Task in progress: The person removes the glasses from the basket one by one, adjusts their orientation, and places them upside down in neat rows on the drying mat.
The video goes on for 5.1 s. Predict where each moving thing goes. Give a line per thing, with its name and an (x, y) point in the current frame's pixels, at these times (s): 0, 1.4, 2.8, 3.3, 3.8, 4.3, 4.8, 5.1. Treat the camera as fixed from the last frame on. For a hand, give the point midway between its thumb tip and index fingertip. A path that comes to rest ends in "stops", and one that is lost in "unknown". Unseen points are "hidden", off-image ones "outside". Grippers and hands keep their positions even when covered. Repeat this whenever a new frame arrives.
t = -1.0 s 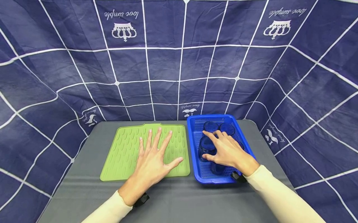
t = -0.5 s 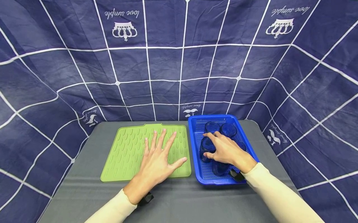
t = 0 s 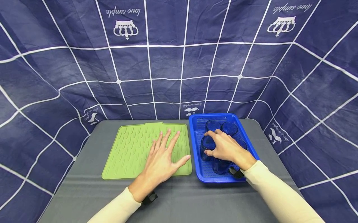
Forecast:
smoky blue drinking glass: (208, 147) (213, 135) (203, 134) (199, 136) (196, 138) (192, 140) (189, 141) (188, 143)
left hand: (183, 145) (181, 140) (187, 137) (189, 138) (190, 138) (189, 141) (184, 143) (182, 146)
right hand: (203, 145) (212, 134) (209, 133) (207, 134) (205, 135) (203, 136) (200, 139) (199, 143)

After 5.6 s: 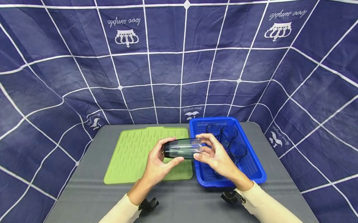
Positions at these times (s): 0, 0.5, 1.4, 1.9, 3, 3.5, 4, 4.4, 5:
smoky blue drinking glass: (182, 149) (177, 147) (164, 141) (150, 134) (134, 127) (132, 127) (131, 128) stops
left hand: (177, 150) (168, 146) (153, 141) (140, 134) (127, 122) (126, 121) (125, 122) (126, 123) (127, 124)
right hand: (194, 148) (188, 147) (188, 140) (198, 133) (206, 126) (207, 125) (206, 124) (206, 126) (206, 129)

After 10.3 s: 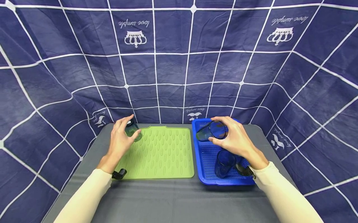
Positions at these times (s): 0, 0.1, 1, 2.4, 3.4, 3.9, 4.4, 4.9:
smoky blue drinking glass: (211, 131) (211, 131) (204, 136) (192, 143) (187, 145) stops
left hand: (132, 123) (134, 124) (149, 129) (170, 140) (181, 145) (181, 146) stops
right hand: (209, 129) (209, 130) (205, 135) (198, 142) (197, 146) stops

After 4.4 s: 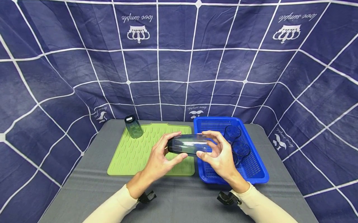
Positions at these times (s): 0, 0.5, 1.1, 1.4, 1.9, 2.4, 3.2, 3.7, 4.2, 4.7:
smoky blue drinking glass: (188, 144) (187, 145) (188, 147) (187, 147) (186, 148) (178, 144) (169, 140) (164, 136) (161, 133) (159, 131)
left hand: (182, 146) (181, 146) (181, 149) (180, 150) (179, 151) (171, 147) (161, 141) (156, 136) (153, 132) (152, 130)
right hand: (199, 145) (199, 145) (199, 146) (198, 146) (196, 146) (207, 142) (217, 144) (220, 147) (223, 148) (221, 152)

